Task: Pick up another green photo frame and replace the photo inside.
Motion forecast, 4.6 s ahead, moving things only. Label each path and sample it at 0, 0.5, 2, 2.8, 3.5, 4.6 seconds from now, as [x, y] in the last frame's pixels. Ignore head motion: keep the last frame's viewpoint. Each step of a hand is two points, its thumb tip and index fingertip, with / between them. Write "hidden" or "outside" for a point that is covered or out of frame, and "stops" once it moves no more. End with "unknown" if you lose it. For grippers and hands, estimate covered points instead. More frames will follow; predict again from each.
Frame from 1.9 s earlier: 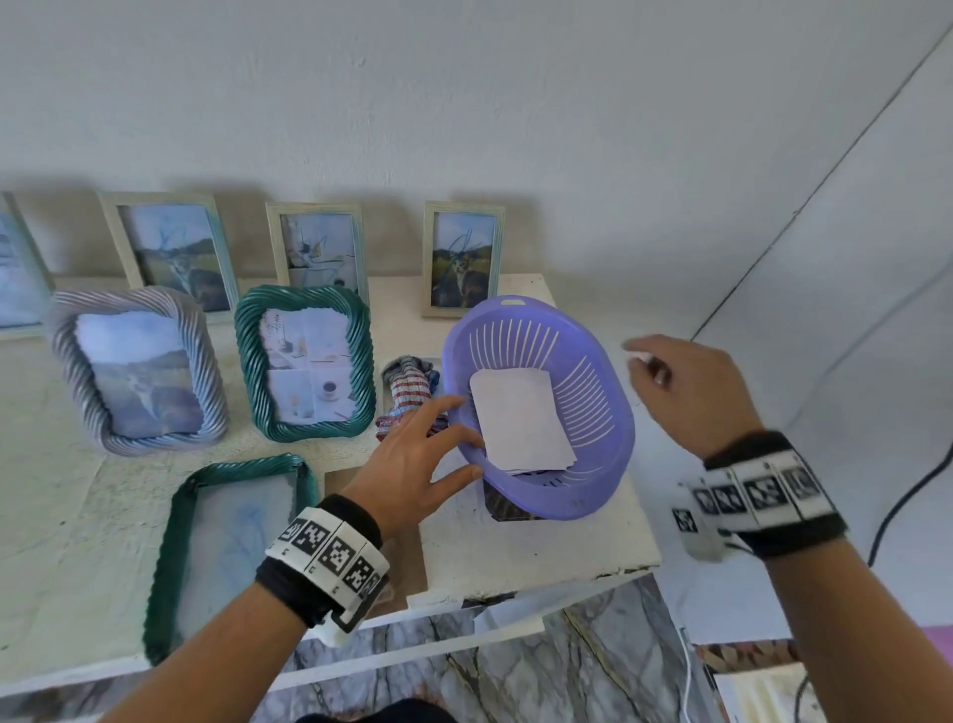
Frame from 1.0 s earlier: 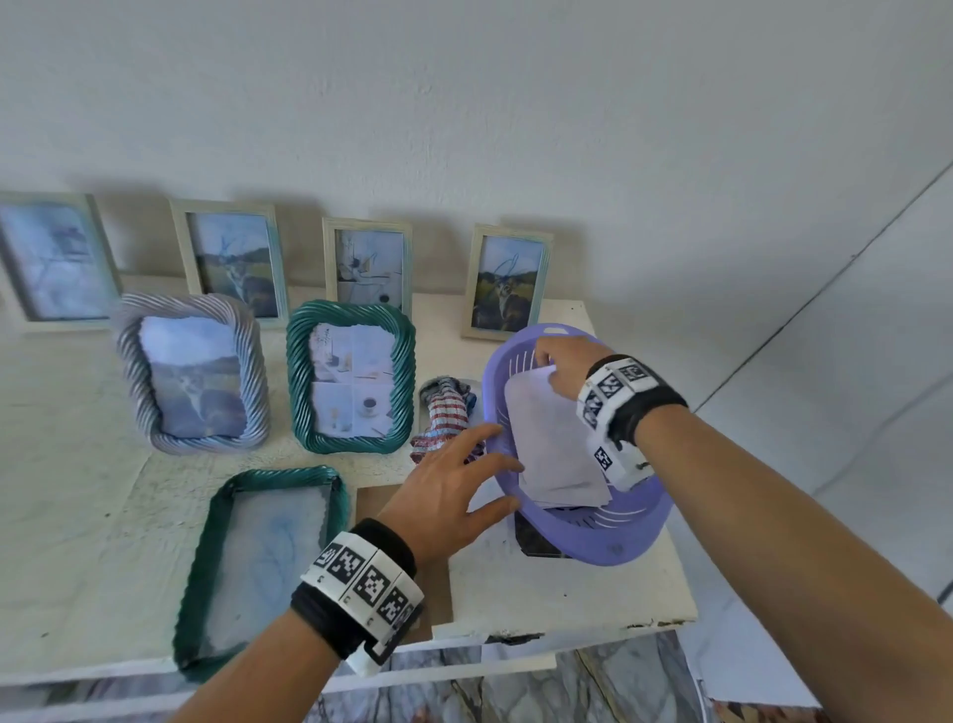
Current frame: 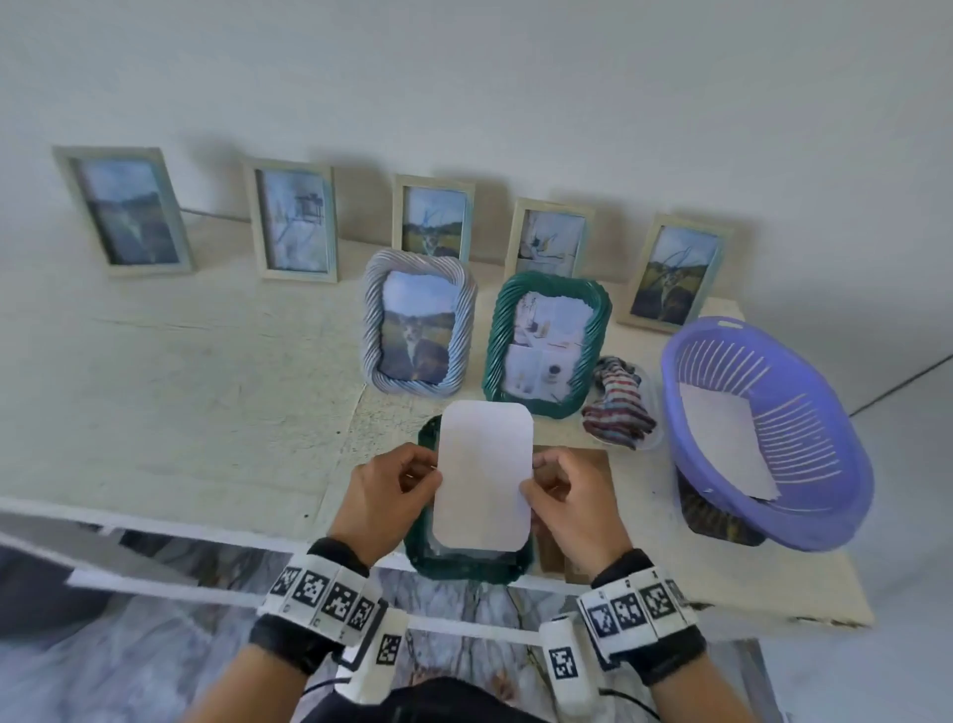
white-backed photo with rounded corners: [484, 476] [468, 493] [471, 496] hidden hidden hidden
brown backing board with barcode sticker: [575, 499] [575, 499] [573, 498] [463, 497] stops
left hand: [437, 475]/[439, 464] [427, 500]/[424, 470] [424, 494]/[424, 465] [423, 496]/[426, 467] [426, 496]/[424, 462] [462, 550]/[467, 508]
right hand: [523, 485]/[527, 472] [504, 493]/[510, 485] [551, 494]/[590, 494] [440, 493]/[498, 446] [454, 489]/[494, 476] [510, 572]/[523, 568]

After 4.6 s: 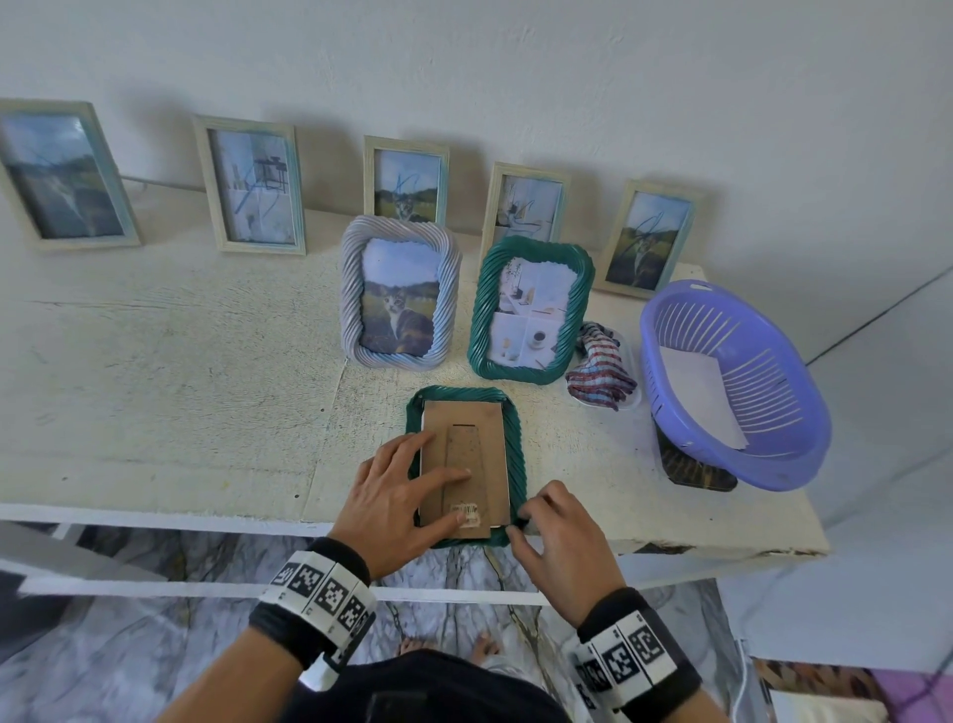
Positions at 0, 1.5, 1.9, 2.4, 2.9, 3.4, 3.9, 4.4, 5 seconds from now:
left hand: [463, 516]/[464, 475] [404, 533]/[406, 527] [408, 541]/[423, 519] [434, 481]/[436, 458] [471, 462]/[473, 430] [444, 437]/[441, 411] [429, 423]/[419, 405] [430, 418]/[427, 410] [410, 429]/[409, 405]
right hand: [509, 533]/[521, 528] [479, 550]/[479, 512] [478, 548]/[477, 514] [483, 473]/[490, 443] [507, 436]/[503, 411] [484, 450]/[487, 411] [482, 449]/[487, 411] [482, 450]/[487, 412] [452, 458]/[467, 437]

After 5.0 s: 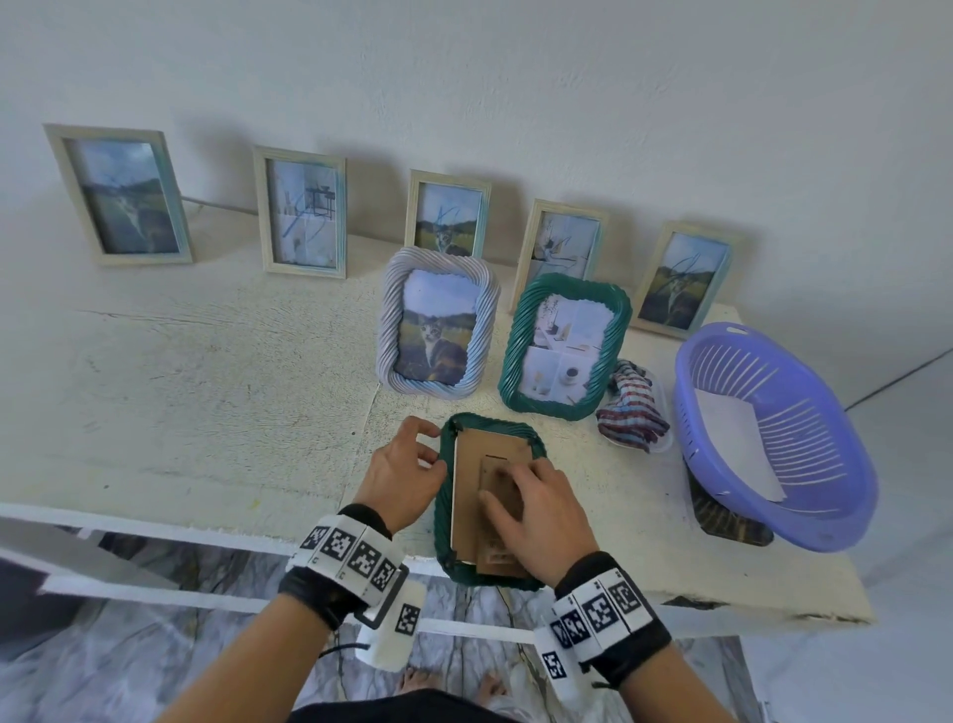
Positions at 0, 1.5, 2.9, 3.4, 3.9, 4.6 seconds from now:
striped cloth: [631, 407] [616, 395] [482, 483] [482, 507] [492, 493] [503, 470]
left hand: [440, 459]/[440, 434] [447, 458]/[446, 429] [448, 509]/[459, 437] stops
right hand: [481, 492]/[495, 470] [624, 392]/[630, 370] [504, 539]/[482, 516] [517, 548]/[493, 531] [503, 518]/[476, 492] [505, 515]/[482, 479]

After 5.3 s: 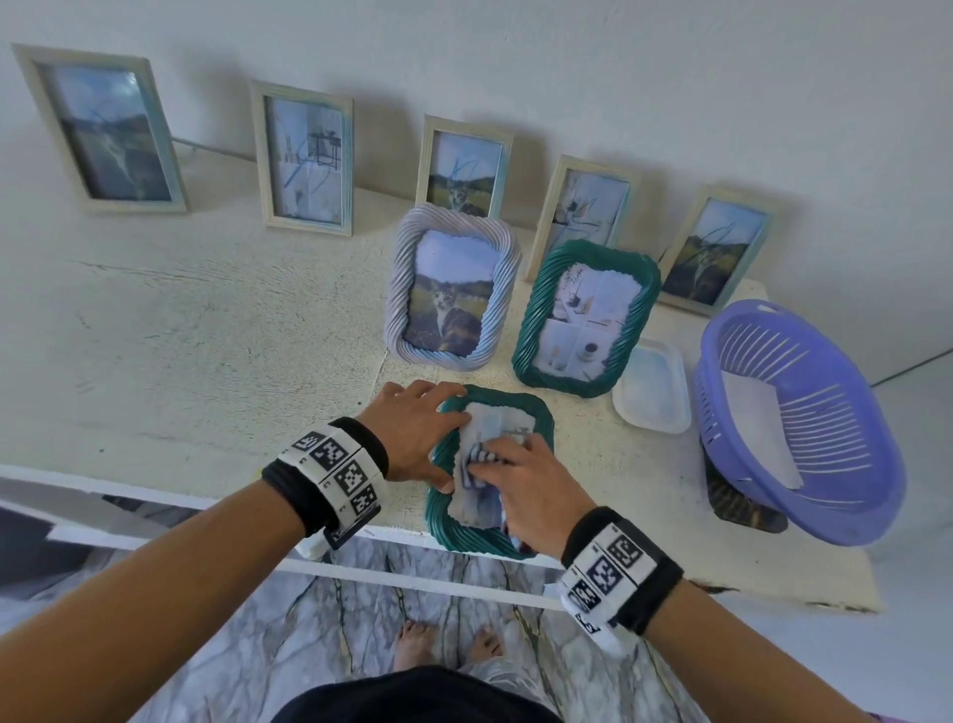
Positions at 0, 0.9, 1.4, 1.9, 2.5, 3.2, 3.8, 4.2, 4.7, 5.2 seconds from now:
green rope-edged photo frame: [490, 471] [490, 470] [488, 471] [485, 471] [489, 470] [524, 428] [545, 435] [446, 433] [311, 286] [309, 276]
white-backed photo with rounded corners: [485, 464] [492, 463] [491, 469] [488, 468] [492, 467] [515, 450] [542, 430] [444, 432] [305, 286] [303, 275]
striped cloth: [485, 464] [488, 502] [611, 486] [640, 379] [656, 386] stops
left hand: [456, 487]/[470, 412] [456, 487]/[472, 413] [457, 486]/[471, 411] [458, 486]/[472, 410] [471, 467]/[458, 412] [568, 414]/[541, 387] [577, 462]/[498, 361] [343, 353]/[404, 368] [187, 188]/[251, 236] [210, 190]/[261, 235]
right hand: [502, 508]/[476, 478] [511, 539]/[474, 509] [616, 459]/[588, 440] [641, 384]/[652, 351] [546, 473]/[543, 458] [546, 455]/[556, 424] [628, 405]/[574, 399] [525, 394]/[479, 409] [354, 260]/[349, 242] [349, 263]/[356, 218]

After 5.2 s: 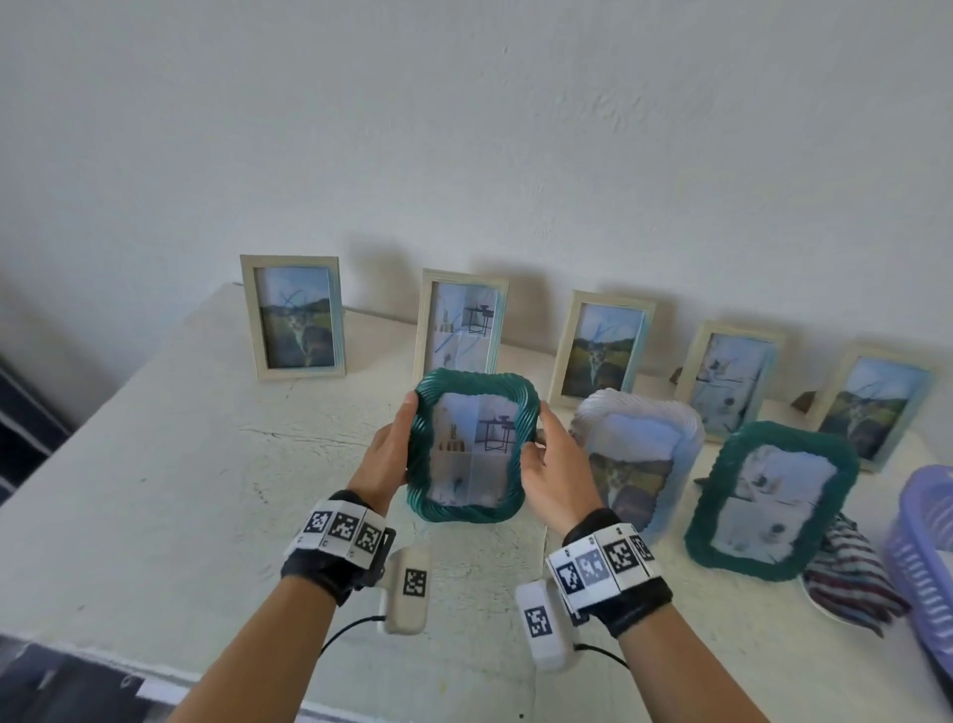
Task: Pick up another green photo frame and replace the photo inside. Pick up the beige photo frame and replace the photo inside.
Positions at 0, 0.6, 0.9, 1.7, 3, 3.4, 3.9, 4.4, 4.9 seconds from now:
beige photo frame: [868, 407] [868, 407] [868, 407] [878, 406] [738, 705] [730, 717] [717, 675] [681, 687] [679, 684]
brown backing board with black hangers: hidden hidden hidden hidden hidden hidden [731, 683] [689, 690] [686, 687]
left hand: [416, 386]/[436, 412] [544, 421]/[540, 409] [859, 418]/[849, 415] [886, 376]/[858, 381] [757, 705]/[677, 590] outside/[667, 597] [694, 673]/[665, 635] [644, 671]/[619, 639] [647, 649]/[619, 638]
right hand: [526, 444]/[529, 396] [666, 465]/[660, 414] [939, 439]/[936, 398] [899, 406]/[889, 399] [810, 683]/[799, 661] [822, 685]/[740, 657] [812, 669]/[772, 660] [747, 695]/[727, 669] [730, 690]/[733, 675]

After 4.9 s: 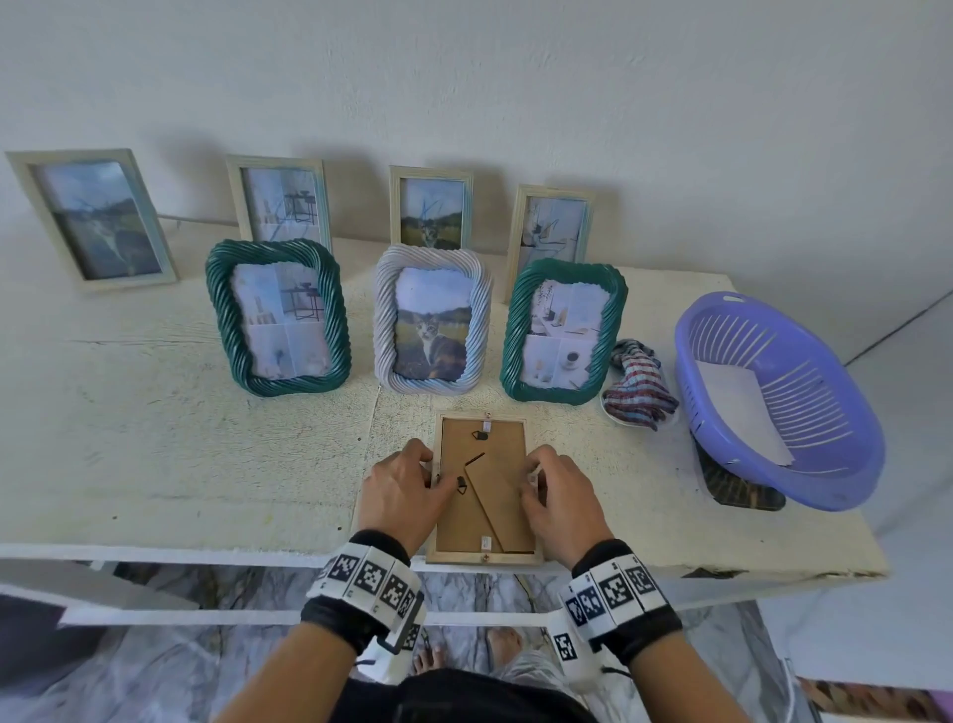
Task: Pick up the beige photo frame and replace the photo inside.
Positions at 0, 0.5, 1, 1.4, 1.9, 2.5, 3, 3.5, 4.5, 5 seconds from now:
brown backing board with black hangers: [484, 486] [484, 486] [483, 486] [482, 486] [481, 487] [478, 485] [476, 485] [479, 480] [583, 490] [583, 490]
left hand: [450, 462]/[431, 460] [447, 463]/[432, 458] [444, 462]/[431, 456] [444, 463]/[432, 459] [443, 480]/[433, 448] [437, 485]/[432, 459] stops
right hand: [520, 483]/[523, 471] [520, 457]/[525, 438] [488, 419]/[490, 410] [479, 412]/[502, 419] [484, 445]/[492, 431] [472, 562]/[489, 561] [469, 555]/[480, 536] [472, 496]/[479, 482] [453, 532]/[478, 433] [443, 541]/[464, 442]

